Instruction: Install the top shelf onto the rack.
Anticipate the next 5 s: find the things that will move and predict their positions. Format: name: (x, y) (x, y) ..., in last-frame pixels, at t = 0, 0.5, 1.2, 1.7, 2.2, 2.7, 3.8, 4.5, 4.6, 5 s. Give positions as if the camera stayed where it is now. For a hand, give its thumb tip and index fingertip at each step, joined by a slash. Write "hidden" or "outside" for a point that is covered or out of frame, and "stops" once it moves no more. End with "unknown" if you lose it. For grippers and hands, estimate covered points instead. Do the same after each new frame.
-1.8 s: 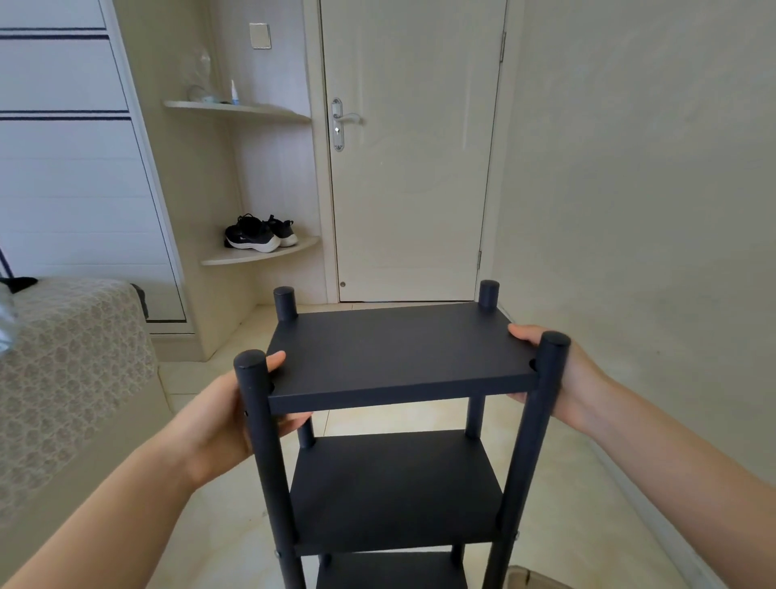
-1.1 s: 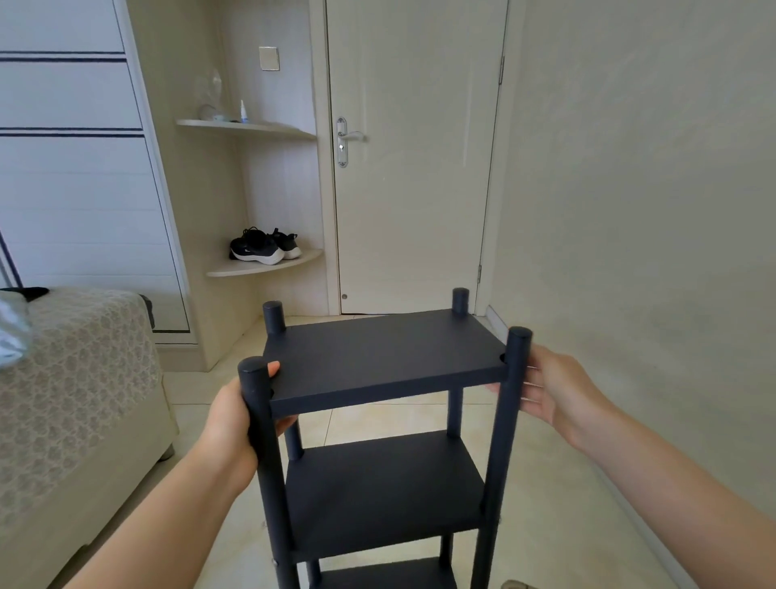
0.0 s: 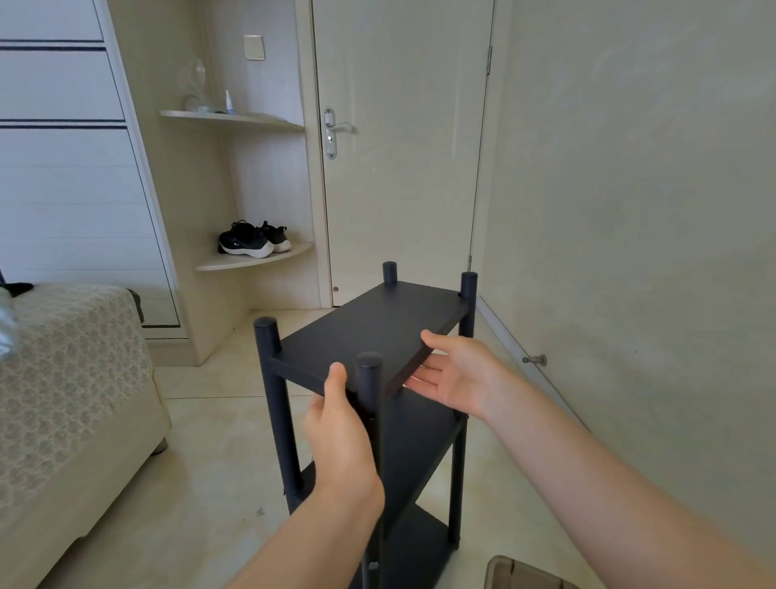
black three-tier rack: (388, 431) (418, 440) (414, 454) (416, 460) (413, 472) (394, 470) (403, 469) (402, 466) (404, 467) (408, 467)
translucent brown plastic container: (529, 577) (529, 577) (529, 577) (529, 577) (529, 577) (529, 577) (529, 577) outside outside outside
left hand: (341, 362)/(355, 372) (423, 386)/(435, 383) (422, 393)/(422, 391) (422, 396)/(435, 398) (426, 396)/(424, 413) (412, 382)/(421, 389) (428, 391)/(433, 384) (432, 391)/(437, 382) stops
right hand: (415, 340)/(408, 341) (458, 336)/(447, 340) (448, 354)/(446, 352) (461, 368)/(443, 389) (420, 478)/(414, 457) (422, 457)/(408, 430) (486, 548)/(484, 538) outside outside outside

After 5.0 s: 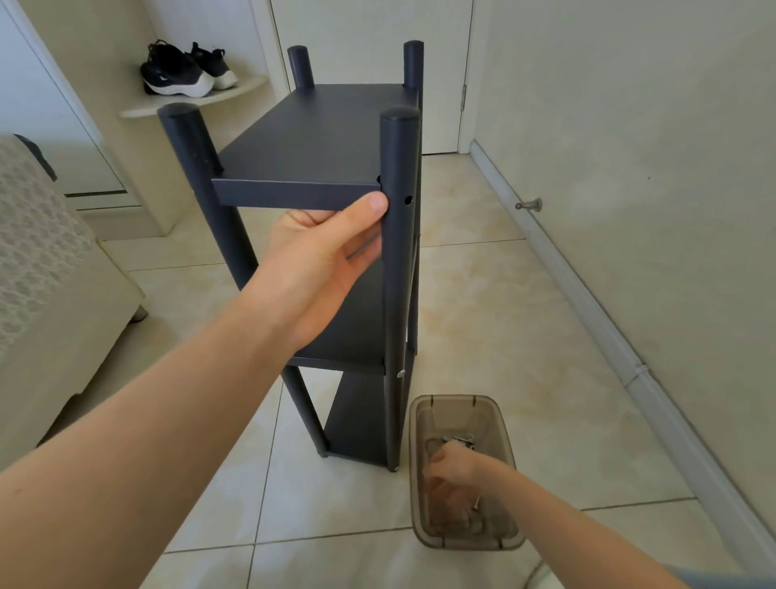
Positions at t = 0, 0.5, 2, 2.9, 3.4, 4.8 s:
black three-tier rack: (348, 304) (353, 300) (357, 296) (337, 313) (336, 308) (331, 304)
translucent brown plastic container: (464, 471) (460, 448) stops
silver bolt: hidden hidden hidden (426, 322) (422, 212) (399, 208)
left hand: (380, 204)/(390, 195) (381, 205)/(389, 202) (381, 207)/(398, 202) (366, 210)/(380, 199) (366, 199)/(383, 196) (355, 210)/(376, 211)
right hand: (426, 473)/(430, 477) (459, 469)/(464, 466) (469, 464)/(461, 463) (415, 316)/(421, 319) (433, 218)/(435, 210) (400, 227)/(404, 212)

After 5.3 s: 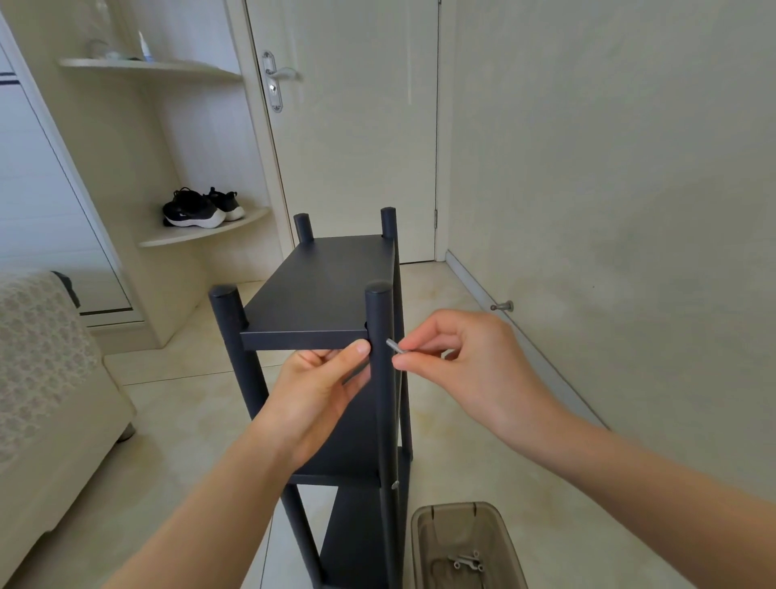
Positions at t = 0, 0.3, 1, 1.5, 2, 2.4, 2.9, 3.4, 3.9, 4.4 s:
right hand: (393, 356)/(398, 350) (389, 350)/(392, 341) (388, 349)/(392, 347) (392, 352)/(396, 345) (385, 345)/(396, 340) (386, 349)/(393, 340) (390, 340)/(388, 344) (385, 337)/(386, 313) (385, 342)/(380, 338) (385, 345)/(381, 344)

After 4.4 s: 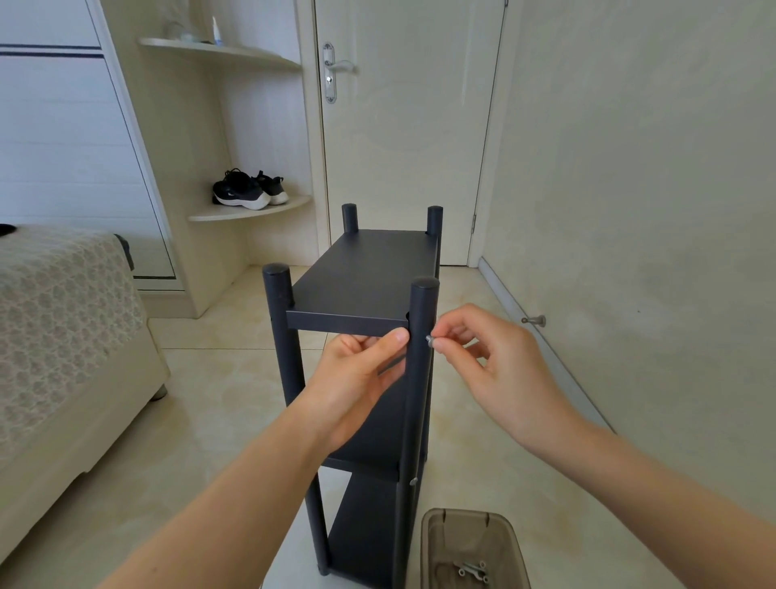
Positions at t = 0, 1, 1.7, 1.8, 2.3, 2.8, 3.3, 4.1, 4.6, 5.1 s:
black three-tier rack: (378, 415) (375, 414) (371, 412) (373, 412) (372, 412) (375, 421) (374, 423) (398, 403) (409, 398) (411, 396)
left hand: (402, 332)/(412, 341) (400, 335)/(410, 343) (428, 341)/(410, 309) (429, 338)/(415, 306) (426, 335)/(414, 304) (424, 334)/(409, 310) (425, 333)/(408, 311) (435, 326)/(420, 315) (432, 326)/(422, 323) (431, 327)/(422, 325)
right hand: (432, 340)/(429, 339) (420, 341)/(417, 289) (423, 343)/(409, 303) (424, 340)/(410, 302) (418, 311)/(403, 312) (438, 324)/(429, 319) (471, 436)/(469, 438) (465, 572)/(459, 567) (463, 568)/(459, 575) (479, 547)/(473, 548)

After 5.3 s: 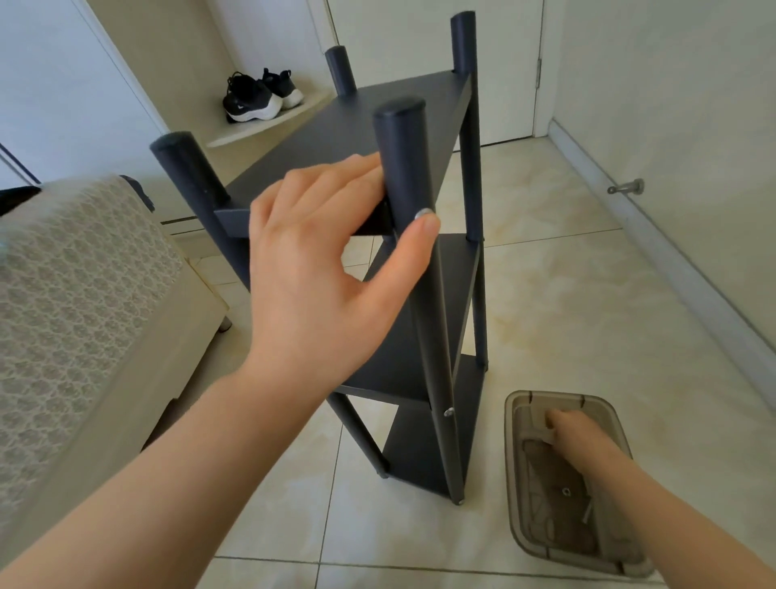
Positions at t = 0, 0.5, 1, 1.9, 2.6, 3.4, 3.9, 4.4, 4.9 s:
black three-tier rack: (398, 322) (335, 334) (266, 331) (257, 366) (277, 412) (296, 434) (279, 431) stops
silver bolt: (423, 214) (382, 224) (224, 202) (121, 366) (173, 496) (214, 552) (214, 556) (218, 565) (214, 565)
left hand: (419, 205)/(412, 198) (371, 210)/(369, 200) (209, 192)/(230, 206) (114, 364)/(142, 368) (168, 497)/(187, 481) (207, 559)/(221, 543) (211, 565)/(208, 532) (214, 576)/(212, 533) (219, 563)/(209, 508)
right hand: (556, 435)/(550, 432) (461, 337)/(461, 332) (323, 282)/(314, 297) (236, 346)/(243, 358) (257, 439)/(265, 446) (283, 467)/(287, 475) (214, 486)/(219, 498) (223, 507)/(232, 515) (227, 503)/(231, 514)

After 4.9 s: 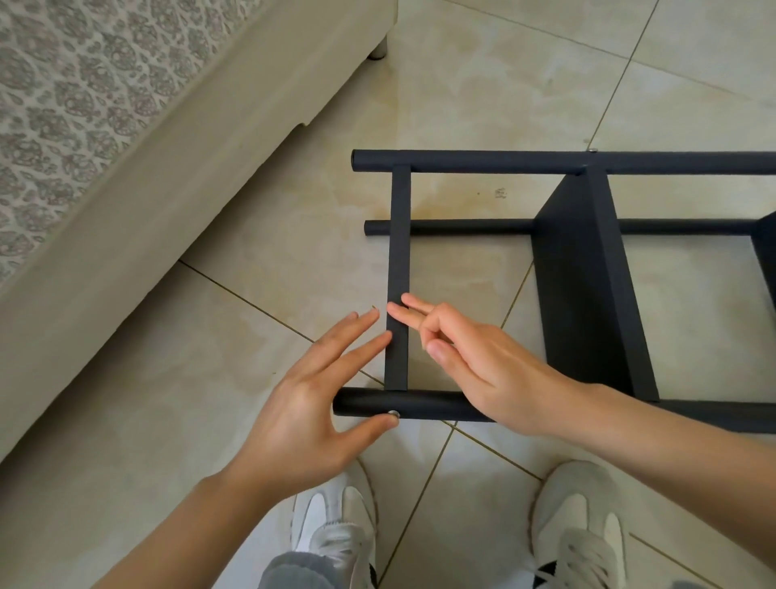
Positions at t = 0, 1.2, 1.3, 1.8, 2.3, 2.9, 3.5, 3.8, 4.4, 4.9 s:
black three-tier rack: (586, 285) (581, 276) (581, 277) (580, 274) (581, 274) (579, 272) stops
left hand: (401, 416)/(391, 328) (396, 413)/(405, 342) (396, 413)/(405, 343) (397, 410)/(403, 343) (399, 410)/(403, 342) (402, 405)/(403, 343) (402, 404)/(401, 340) (402, 404)/(403, 337) (403, 404)/(404, 340) (402, 405)/(405, 344)
right hand: (429, 340)/(429, 358) (421, 367)/(404, 358) (413, 369)/(398, 359) (397, 379)/(390, 383) (397, 379)/(388, 385) (399, 384)/(390, 393) stops

